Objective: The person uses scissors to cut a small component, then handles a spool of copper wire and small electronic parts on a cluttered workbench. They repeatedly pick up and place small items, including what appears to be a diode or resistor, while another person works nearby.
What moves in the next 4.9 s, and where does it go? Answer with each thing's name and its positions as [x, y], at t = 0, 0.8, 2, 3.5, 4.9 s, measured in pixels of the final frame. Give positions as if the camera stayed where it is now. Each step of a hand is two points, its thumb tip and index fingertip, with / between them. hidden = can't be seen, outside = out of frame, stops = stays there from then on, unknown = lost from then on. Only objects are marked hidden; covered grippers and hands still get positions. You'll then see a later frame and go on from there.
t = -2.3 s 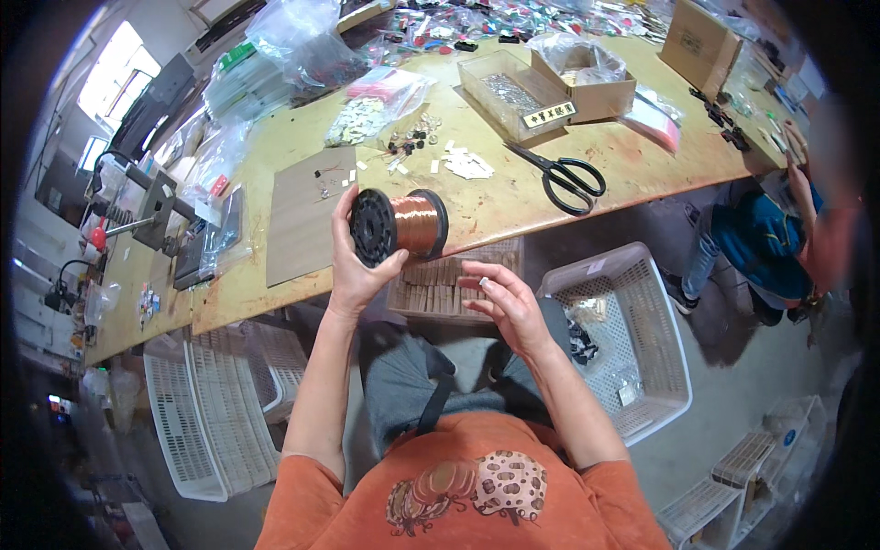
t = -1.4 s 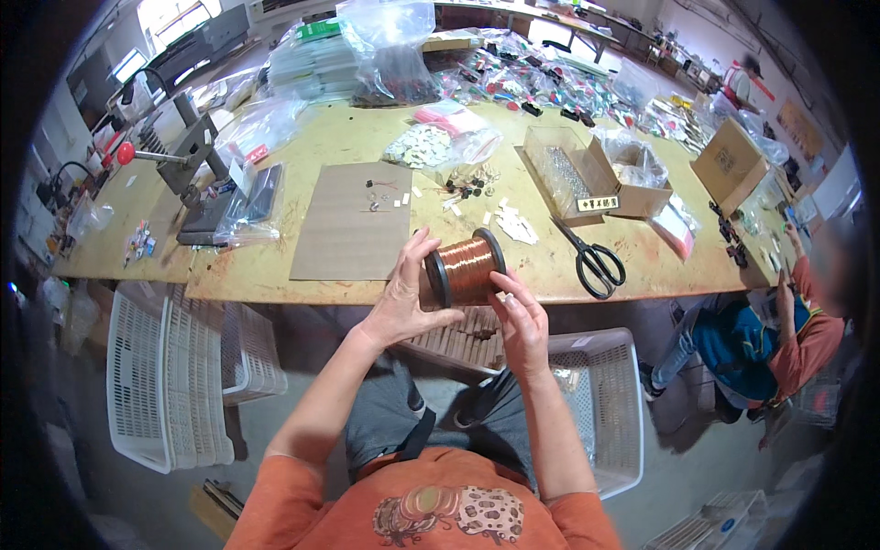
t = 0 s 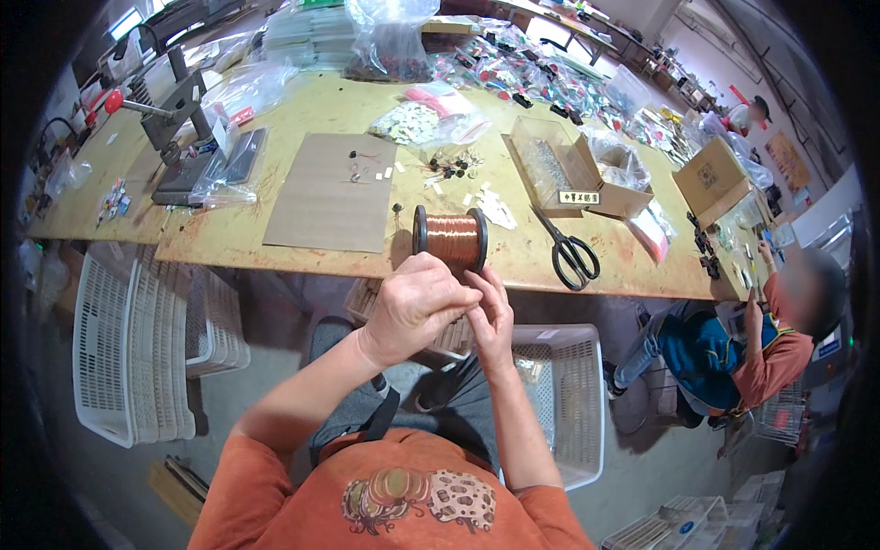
spool of copper wire: [450, 239] [450, 239] [460, 258] [454, 262] [455, 241]
left hand: [468, 307]/[470, 296] [454, 205]/[455, 202] [460, 249]/[461, 241] [465, 231]/[454, 228] [463, 214]/[451, 209]
right hand: [466, 302]/[469, 276] [460, 310]/[472, 282] [491, 294]/[490, 254] [512, 275]/[494, 245] [469, 233]/[472, 231]

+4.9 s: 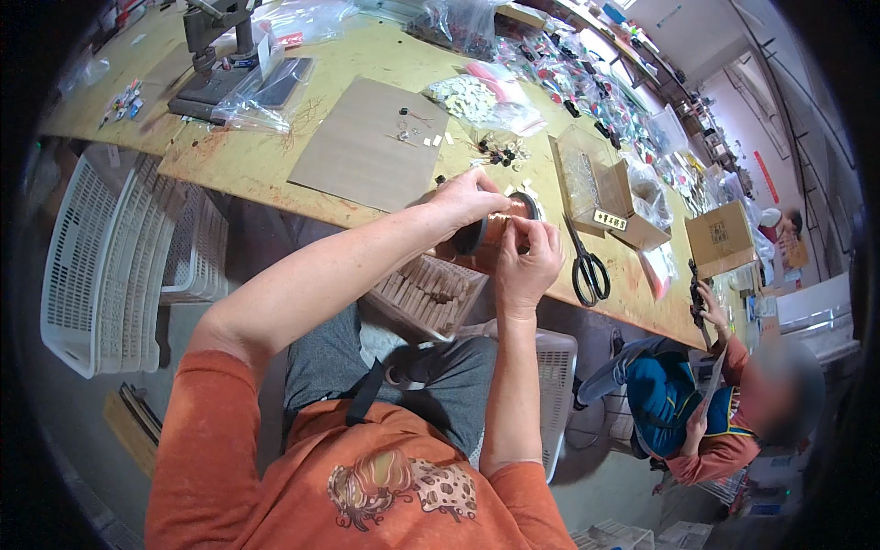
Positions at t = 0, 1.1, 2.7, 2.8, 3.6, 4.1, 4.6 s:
spool of copper wire: [495, 230] [498, 222] [178, 142] [184, 142] stops
short piece of copper wire: hidden hidden hidden hidden hidden [323, 109] [292, 83]
left hand: [506, 204]/[492, 196] [503, 197]/[476, 179] [193, 135]/[184, 98] [194, 134]/[189, 94] [312, 132]/[303, 105] [321, 105]/[317, 103] [276, 72]/[284, 71]
right hand: [510, 226]/[515, 225] [531, 253]/[549, 230] [498, 318]/[493, 308] [492, 320]/[486, 311] [444, 353]/[436, 347] [433, 352]/[426, 345] [426, 351]/[420, 345]

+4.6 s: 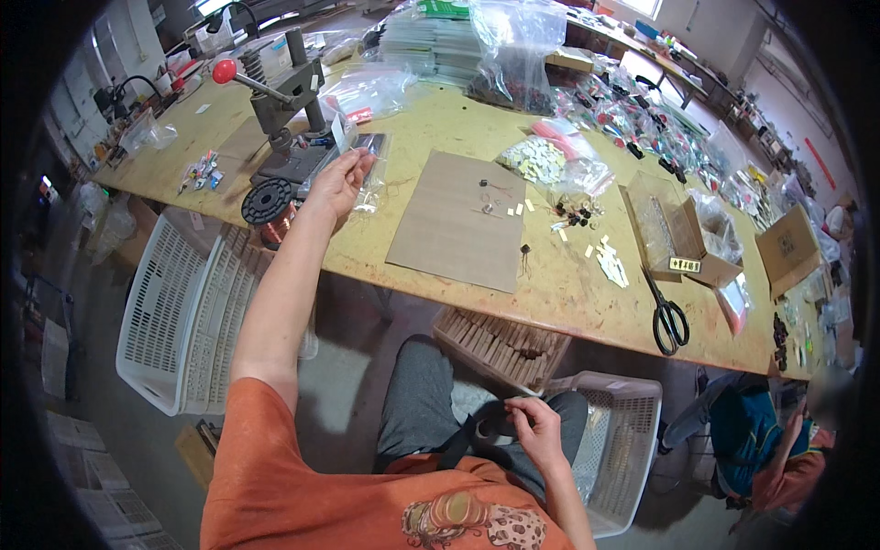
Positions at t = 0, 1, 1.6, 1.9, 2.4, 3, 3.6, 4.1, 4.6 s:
short piece of copper wire: [371, 159] [516, 407] [535, 422] [537, 420] [526, 424] [522, 417] [512, 425] [503, 442] [503, 454]
left hand: [355, 151]/[362, 148] [493, 409]/[504, 403] [519, 426]/[522, 421] [523, 433]/[521, 429] [520, 428]/[514, 426] [516, 427]/[521, 426] [517, 428]/[521, 416] [498, 444]/[498, 437] [497, 457]/[498, 449]
right hand: [517, 409]/[511, 404] [520, 419]/[522, 411] [534, 430]/[531, 423] [538, 428]/[534, 421] [529, 431]/[531, 428] [530, 419]/[530, 413] [519, 436]/[511, 425] [510, 443]/[497, 438] [508, 455]/[496, 449]

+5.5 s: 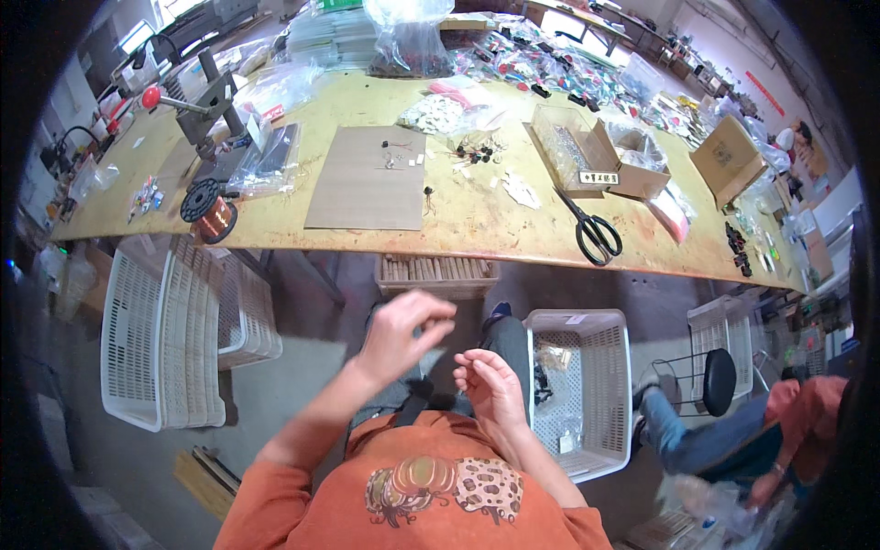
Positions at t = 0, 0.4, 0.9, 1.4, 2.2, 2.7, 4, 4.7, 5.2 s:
short piece of copper wire: [454, 318] [474, 208] [470, 210] [470, 210] [470, 210] [470, 210] hidden hidden hidden
short piece of copper wire: hidden hidden [300, 174] [291, 161] [297, 184] hidden hidden [284, 398] [308, 377]
left hand: [448, 323]/[448, 310] [468, 212]/[468, 204] [296, 173]/[290, 172] [293, 151]/[291, 160] [292, 166]/[296, 173] [290, 277]/[294, 275] [331, 390]/[332, 391] [270, 404]/[273, 400] [312, 385]/[303, 380]
right hand: [477, 363]/[470, 356] [480, 360]/[473, 355] [469, 349]/[463, 345] [462, 348]/[457, 345] [439, 296]/[429, 291] [369, 256]/[339, 258] [336, 143]/[345, 138] [350, 343]/[343, 343] [374, 323]/[373, 316]

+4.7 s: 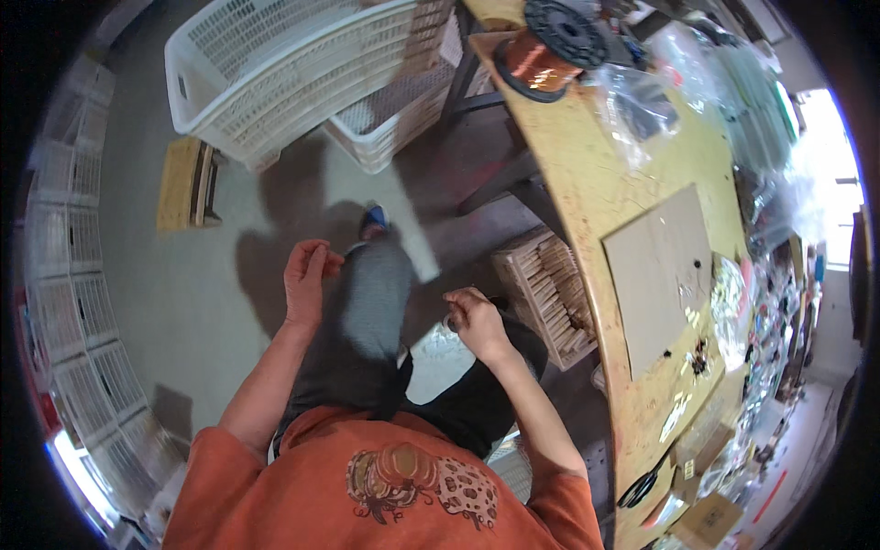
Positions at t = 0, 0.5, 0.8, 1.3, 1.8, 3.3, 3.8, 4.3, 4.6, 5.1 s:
short piece of copper wire: [340, 261] [386, 280] [389, 279] [395, 278] [400, 277] [499, 464] [527, 494] [479, 486] [477, 478] [488, 469]
left hand: [321, 250]/[327, 247] [381, 290]/[379, 278] [368, 302]/[369, 282] [364, 300]/[368, 281] [392, 272]/[394, 268] [493, 462]/[495, 459] [525, 491]/[529, 493] [474, 482]/[478, 483] [472, 490]/[476, 492] [491, 472]/[493, 473]
right hand: [455, 303]/[450, 293] [465, 261]/[471, 253] [469, 239]/[474, 238] [476, 238]/[475, 244] [436, 234]/[428, 210] [498, 485]/[491, 477] [494, 499]/[492, 491] [500, 485]/[501, 480] [493, 463]/[493, 454] [492, 473]/[486, 468]

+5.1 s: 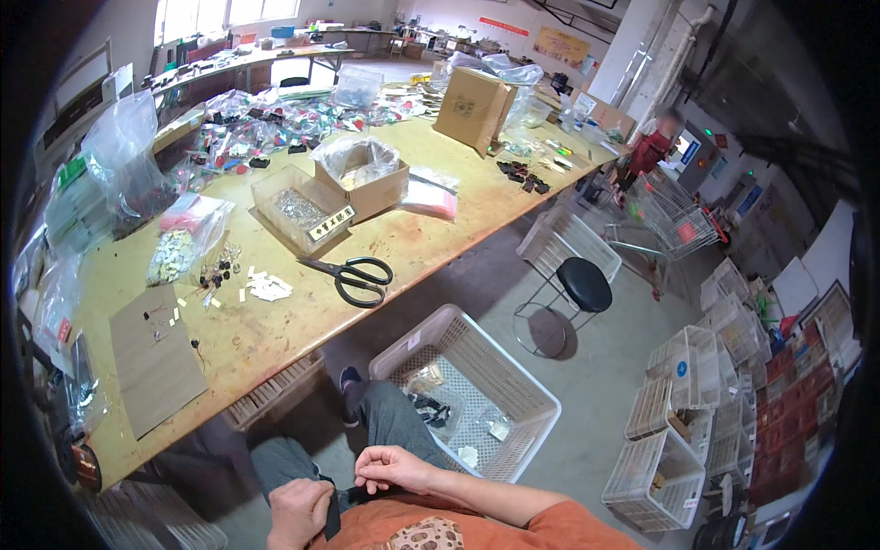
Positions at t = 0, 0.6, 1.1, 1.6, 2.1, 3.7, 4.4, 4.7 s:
short piece of copper wire: [340, 485] [334, 459] [342, 461] [339, 462] [333, 456] [228, 350] [236, 355] [236, 355]
left hand: [328, 493]/[328, 490] [322, 475]/[316, 477] [326, 475]/[324, 477] [325, 475]/[318, 479] [321, 470]/[322, 466] [226, 356]/[218, 348] [149, 409]/[145, 405] [112, 397]/[110, 389]
right hand: [358, 470]/[356, 474] [347, 472]/[339, 475] [345, 467]/[338, 468] [336, 470]/[332, 467] [333, 461]/[331, 461] [327, 432]/[312, 431] [340, 438]/[328, 439] [340, 443]/[329, 443]

